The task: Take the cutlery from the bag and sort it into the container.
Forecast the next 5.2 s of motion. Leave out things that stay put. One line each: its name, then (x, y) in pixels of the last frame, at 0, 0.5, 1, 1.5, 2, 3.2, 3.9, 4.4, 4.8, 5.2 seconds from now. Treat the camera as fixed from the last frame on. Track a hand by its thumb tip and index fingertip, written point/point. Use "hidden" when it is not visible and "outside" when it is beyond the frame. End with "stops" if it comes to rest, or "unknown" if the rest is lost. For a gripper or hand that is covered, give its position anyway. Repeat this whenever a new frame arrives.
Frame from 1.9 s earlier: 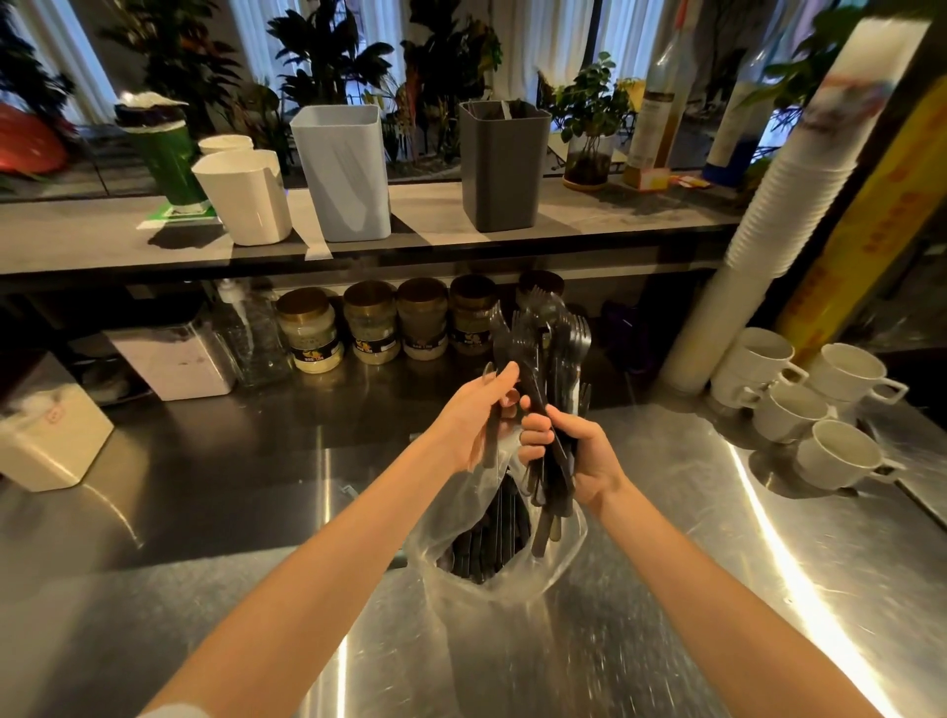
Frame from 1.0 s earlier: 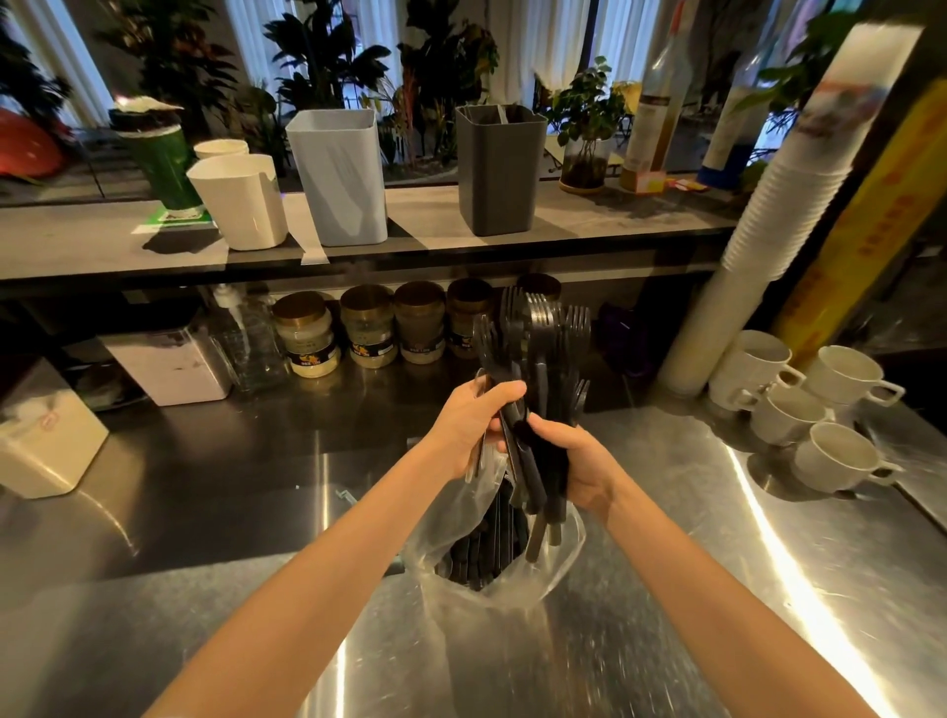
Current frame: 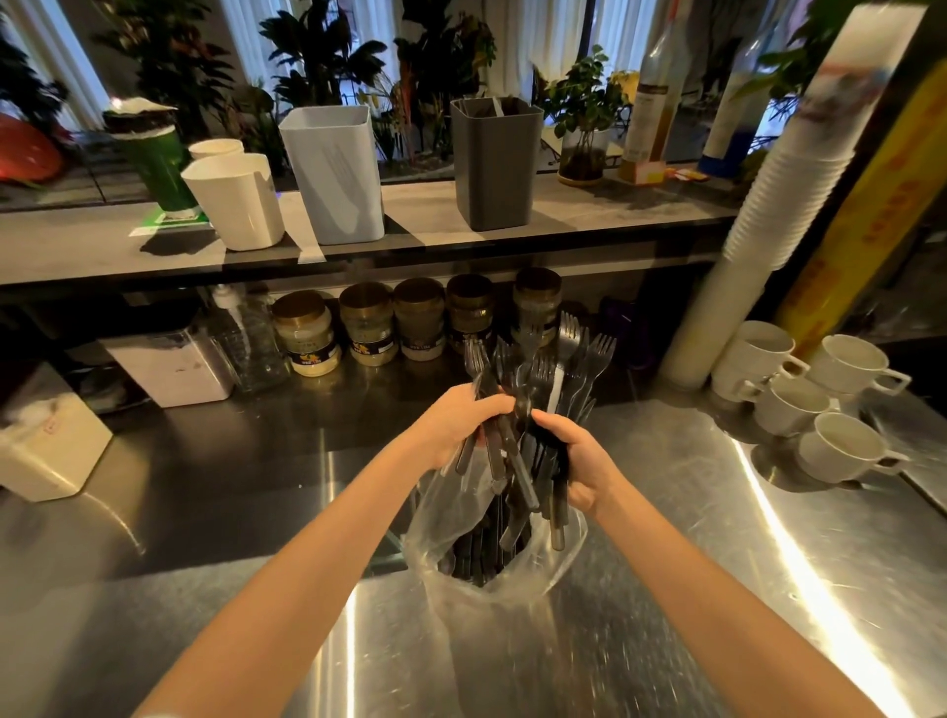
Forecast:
bunch of black plastic forks: (533, 426) (535, 435) (541, 439) (538, 446) (540, 455) (536, 452) (529, 449) (522, 449) (526, 440) (529, 442)
small clear plastic spoons: (476, 444) (487, 459) (484, 452) (482, 477) (482, 483) (484, 473) (483, 480) (481, 472) (473, 466) (466, 468)
left hand: (515, 400)/(517, 403) (517, 401)/(516, 414) (512, 397)/(496, 381) (514, 432)/(507, 418) (502, 430)/(508, 431) (502, 419)/(506, 420) (506, 418)/(507, 420) (512, 395)/(512, 440) (485, 379)/(493, 434) (479, 383)/(489, 428)
right hand: (521, 413)/(495, 418) (530, 426)/(509, 431) (534, 426)/(515, 422) (525, 442)/(512, 436) (528, 462)/(521, 454) (523, 449)/(515, 453) (501, 438)/(500, 439) (483, 453)/(486, 435) (483, 450)/(487, 439) (496, 445)/(500, 448)

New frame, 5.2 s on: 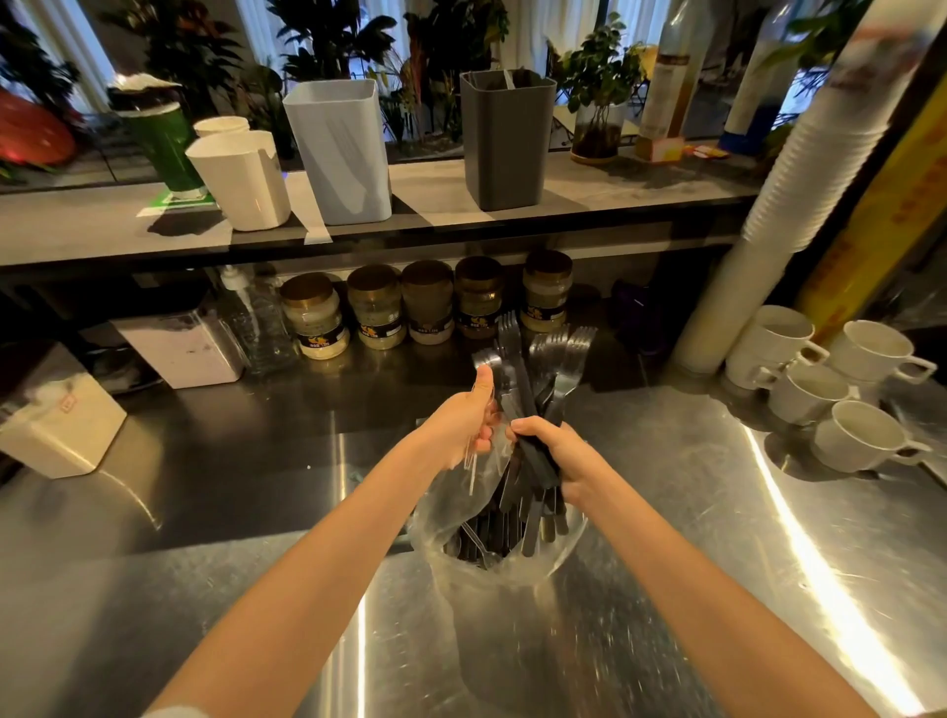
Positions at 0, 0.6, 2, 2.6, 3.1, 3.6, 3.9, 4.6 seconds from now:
bunch of black plastic forks: (537, 426) (547, 415) (532, 419) (522, 410) (501, 404) (435, 358) (362, 279) (228, 83)
small clear plastic spoons: (473, 452) (469, 424) (467, 386) (466, 374) (461, 388) (389, 357) (317, 286) (196, 96)
left hand: (487, 366)/(497, 412) (466, 377)/(478, 402) (464, 334)/(463, 343) (469, 335)/(462, 311) (463, 332)/(471, 333) (365, 286)/(381, 299) (293, 226)/(307, 231) (157, 22)/(177, 40)
right hand: (504, 429)/(508, 432) (524, 414)/(524, 427) (510, 406)/(509, 419) (496, 400)/(499, 411) (478, 387)/(474, 391) (410, 354)/(412, 364) (337, 280)/(332, 286) (197, 92)/(203, 86)

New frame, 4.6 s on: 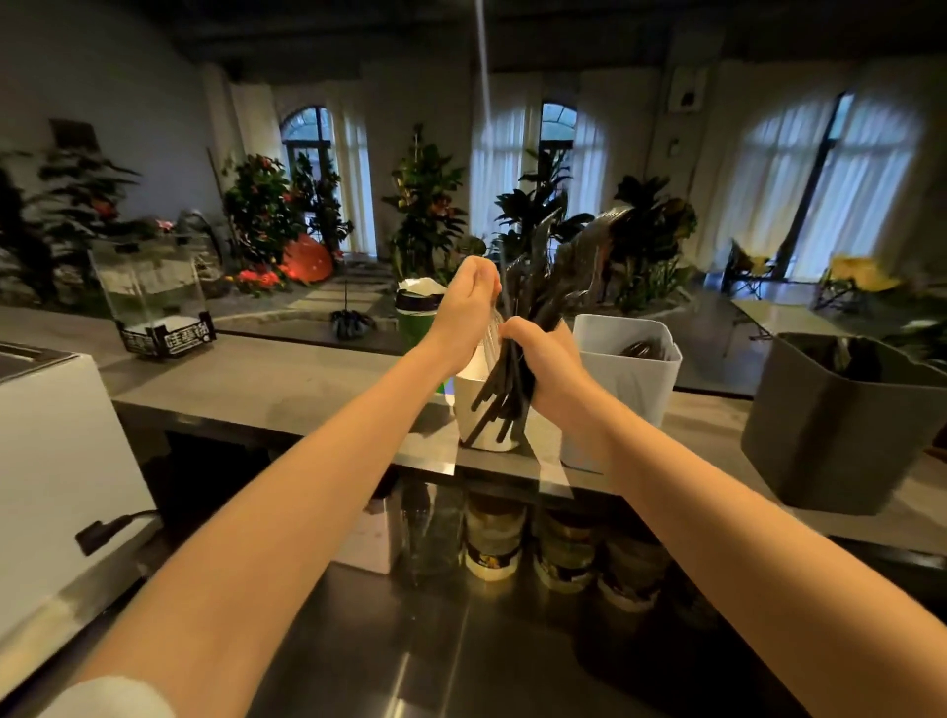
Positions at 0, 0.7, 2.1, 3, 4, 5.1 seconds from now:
bunch of black plastic forks: (530, 329) (556, 340) outside outside outside outside
left hand: (482, 267)/(496, 287) (508, 330)/(507, 331) outside outside outside outside
right hand: (496, 333)/(503, 328) (522, 341)/(526, 344) outside outside outside outside

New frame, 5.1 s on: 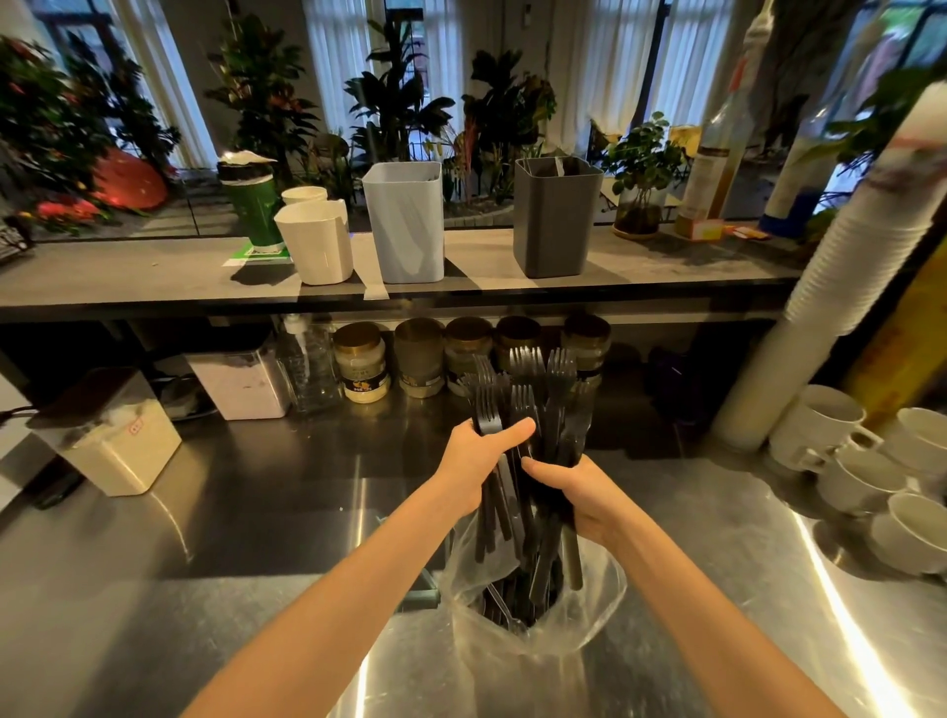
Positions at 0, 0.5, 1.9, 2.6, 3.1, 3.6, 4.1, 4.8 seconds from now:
bunch of black plastic forks: (533, 459) (536, 460) (532, 464) (525, 420) (510, 359) (507, 394) (522, 396) (549, 412)
left hand: (532, 425)/(525, 419) (515, 404)/(518, 410) (542, 427)/(543, 430) (543, 405)/(539, 405) (539, 366)/(524, 341) (536, 382)/(533, 367) (544, 418)/(544, 379) (554, 431)/(551, 426)
right hand: (517, 464)/(505, 449) (524, 469)/(503, 455) (510, 481)/(491, 472) (504, 457)/(531, 425) (554, 409)/(518, 417) (555, 417)/(530, 442) (489, 392)/(540, 353) (530, 382)/(529, 385)

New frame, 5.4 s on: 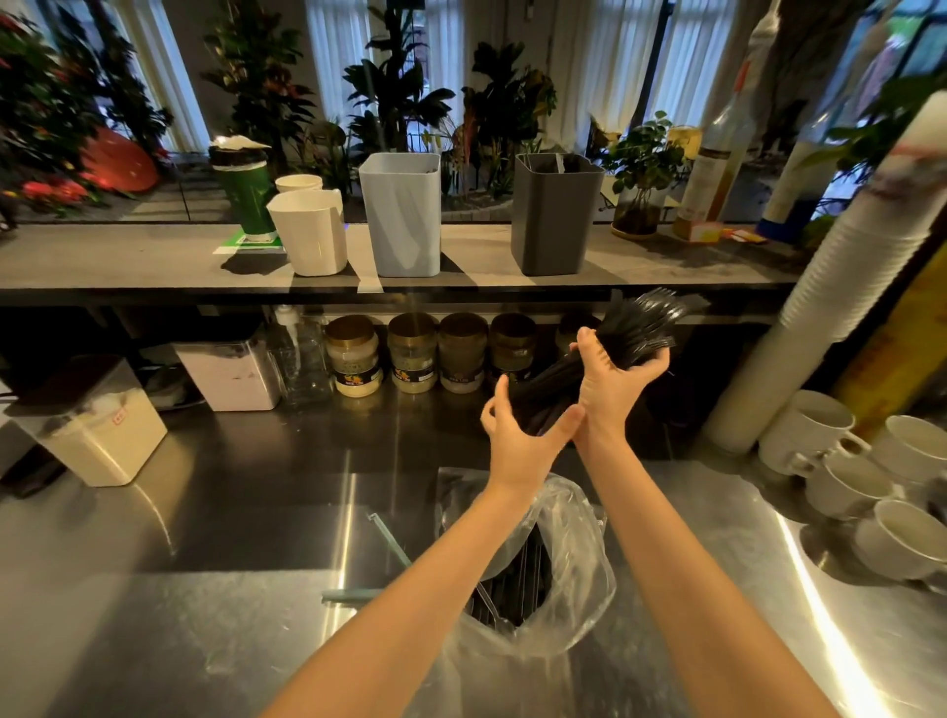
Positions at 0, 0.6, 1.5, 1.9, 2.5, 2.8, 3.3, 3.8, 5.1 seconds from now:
bunch of black plastic forks: (592, 363) (576, 364) (564, 341) (551, 351) (534, 347) (527, 340) (428, 227) (391, 64) (396, 159)
left hand: (573, 401)/(507, 373) (507, 370)/(499, 383) (523, 363)/(504, 357) (522, 384)/(504, 375) (488, 372)/(505, 373) (482, 373)/(497, 377) (477, 216)/(385, 188) (421, 42)/outside (419, 166)/(403, 139)
right hand: (575, 337)/(641, 331) (567, 340)/(579, 349) (551, 312)/(554, 322) (529, 328)/(543, 330) (490, 335)/(515, 329) (496, 333)/(511, 323) (419, 262)/(452, 222) (366, 114)/(403, 63) (400, 145)/(401, 149)

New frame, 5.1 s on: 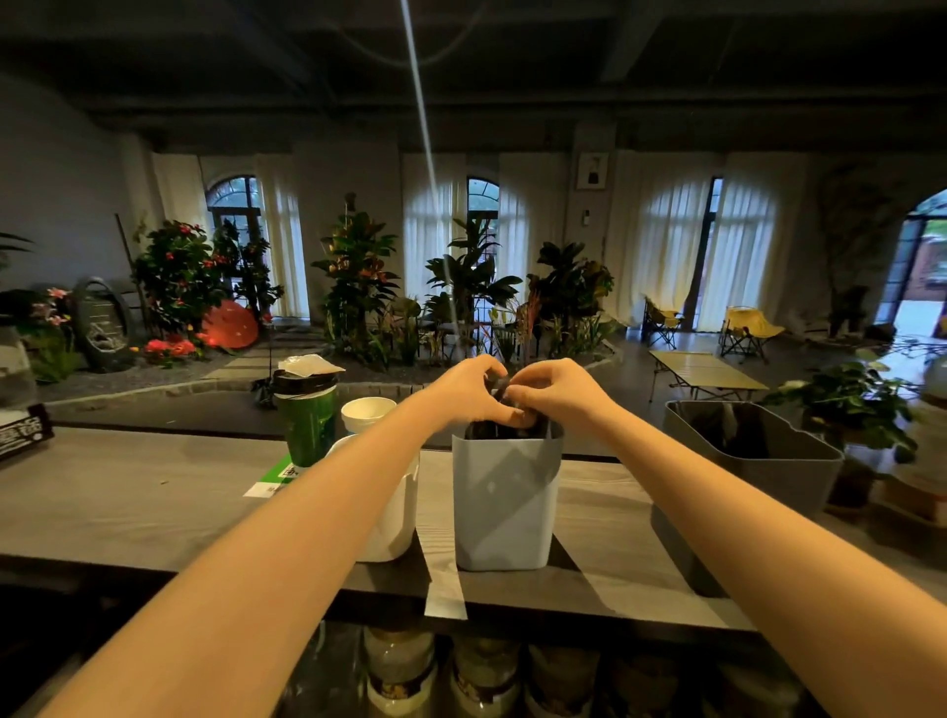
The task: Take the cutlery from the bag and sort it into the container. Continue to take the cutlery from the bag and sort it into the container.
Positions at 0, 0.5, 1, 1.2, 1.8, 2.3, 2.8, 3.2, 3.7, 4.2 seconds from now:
left hand: (532, 418)/(508, 375) (549, 379)/(537, 375) outside outside outside outside outside outside outside outside
right hand: (506, 389)/(506, 390) (585, 387)/(575, 395) outside outside outside outside outside outside outside outside

